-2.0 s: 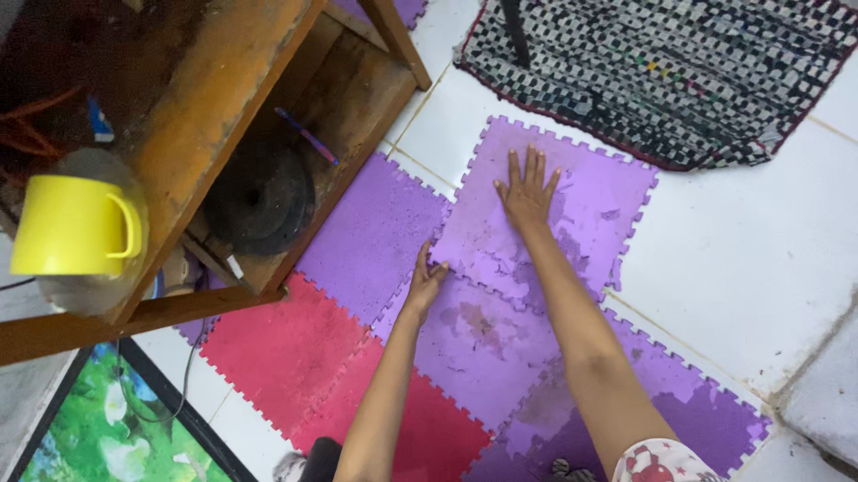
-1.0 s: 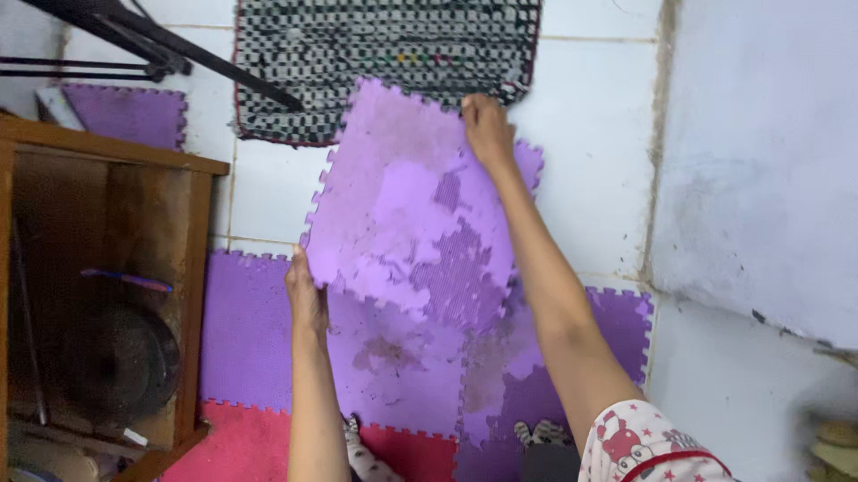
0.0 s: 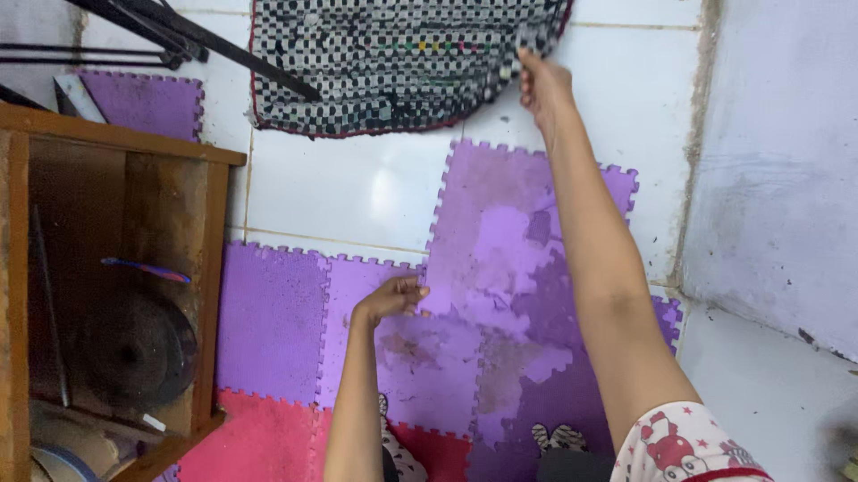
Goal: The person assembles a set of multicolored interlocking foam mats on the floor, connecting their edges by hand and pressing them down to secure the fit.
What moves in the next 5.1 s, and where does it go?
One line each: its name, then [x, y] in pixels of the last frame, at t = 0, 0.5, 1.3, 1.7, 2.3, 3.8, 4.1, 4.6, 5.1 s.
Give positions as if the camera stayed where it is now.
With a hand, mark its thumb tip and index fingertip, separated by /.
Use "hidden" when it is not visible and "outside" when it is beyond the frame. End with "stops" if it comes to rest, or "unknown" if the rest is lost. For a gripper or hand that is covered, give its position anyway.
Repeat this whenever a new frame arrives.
peeling purple foam mat tile: [526, 241] [517, 176] [528, 151] [519, 156] [521, 162] [536, 167] [527, 167] [522, 163] [519, 150]
black and white woven rug: [402, 51] [368, 63] [319, 91] stops
left hand: [428, 288]/[427, 291] [422, 230]/[422, 229] [445, 208]/[437, 205] [444, 216]/[429, 214] [451, 223]/[427, 219] [462, 216]/[449, 205] [455, 215]/[444, 207] [450, 214]/[439, 207] [445, 205]/[438, 211]
right hand: [520, 49]/[526, 65] [496, 40]/[494, 34] [617, 170]/[623, 169] [600, 184]/[620, 178] [607, 205]/[620, 186] [622, 208]/[618, 204] [614, 230]/[615, 223] [610, 256]/[607, 262] [599, 254]/[597, 260]

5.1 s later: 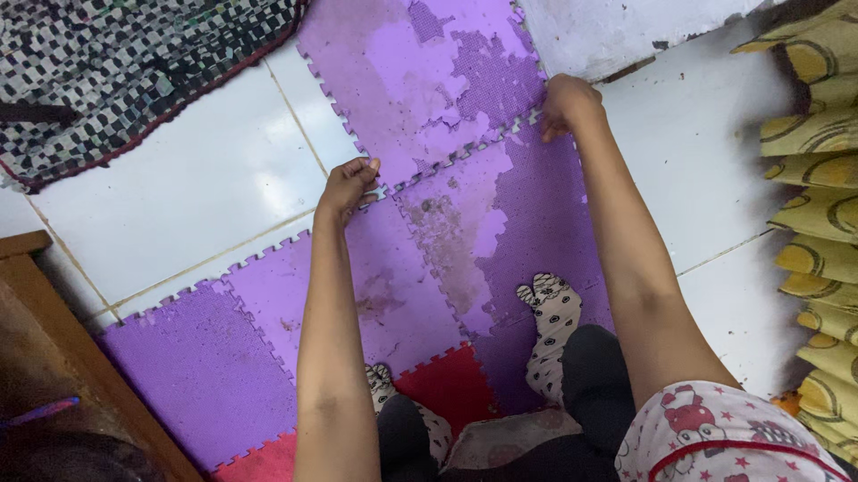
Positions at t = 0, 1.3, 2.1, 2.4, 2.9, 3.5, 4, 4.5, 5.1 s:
peeling purple foam mat tile: [418, 64] [426, 56] [434, 58] [442, 51] [437, 53] [446, 61] [446, 57] [468, 50] [481, 46]
left hand: [380, 162]/[377, 173] [392, 164]/[385, 168] [399, 160]/[384, 161] [401, 154]/[384, 153] [398, 156]/[382, 157] [400, 155]/[381, 155] [402, 157]/[383, 159] [414, 151]/[393, 148] [421, 143]/[401, 142]
right hand: [549, 125]/[550, 131] [559, 97]/[559, 99] [551, 99]/[562, 101] [531, 104]/[556, 98] [517, 111]/[542, 91] [524, 93]/[549, 89] [568, 78]/[572, 95] [559, 77]/[570, 84] [562, 75]/[569, 80]

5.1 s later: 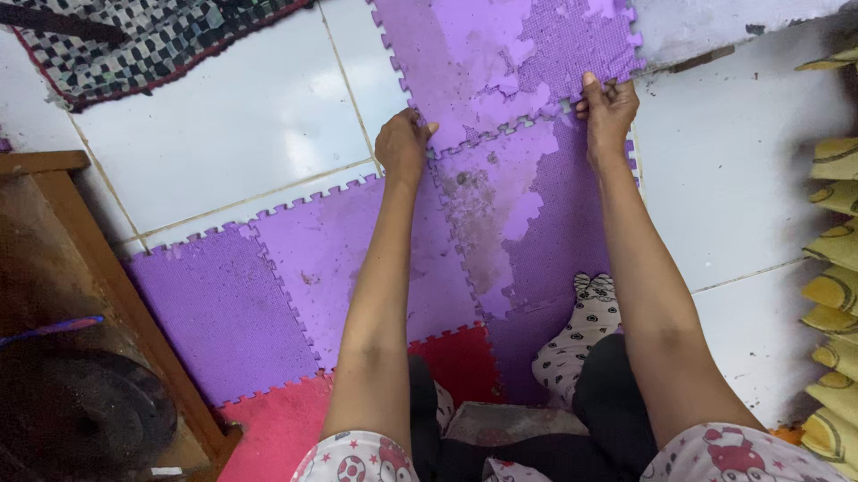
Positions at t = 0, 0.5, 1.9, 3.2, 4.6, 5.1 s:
peeling purple foam mat tile: [507, 35] [505, 39] [481, 35] [480, 23] [477, 51] [491, 51]
left hand: [436, 128]/[417, 126] [436, 133]/[405, 111] [492, 137]/[483, 90] [501, 128]/[500, 67] [518, 139]/[494, 71] [532, 138]/[514, 68]
right hand: [586, 72]/[593, 78] [579, 82]/[588, 90] [568, 92]/[579, 107] [557, 107]/[602, 97] [588, 103]/[593, 111] [595, 107]/[603, 115]

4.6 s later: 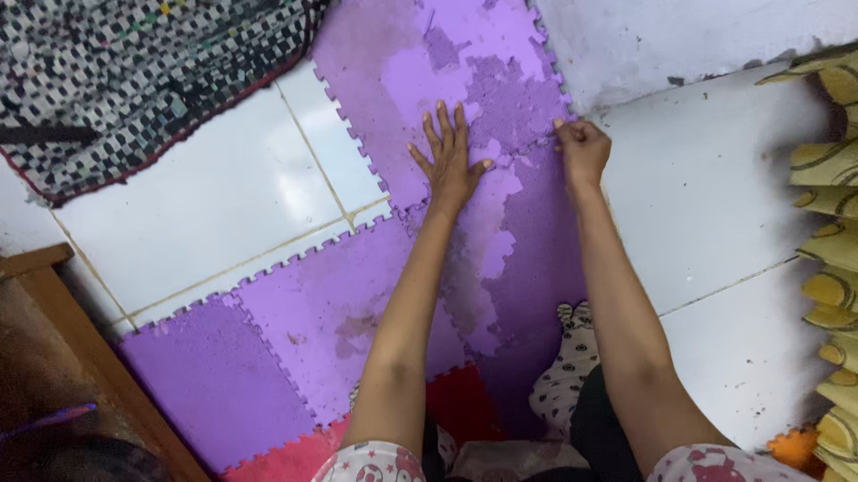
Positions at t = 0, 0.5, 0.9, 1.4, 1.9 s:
peeling purple foam mat tile: [440, 80] [454, 79] [462, 77] [471, 81] [471, 85]
left hand: [491, 164]/[458, 101] [505, 162]/[478, 96] [528, 155]/[493, 95] [544, 151]/[509, 87] [552, 160]/[512, 85]
right hand: [559, 120]/[565, 127] [567, 124]/[576, 131] [578, 126]/[588, 131] [590, 124]/[600, 130] [572, 135]/[596, 131]

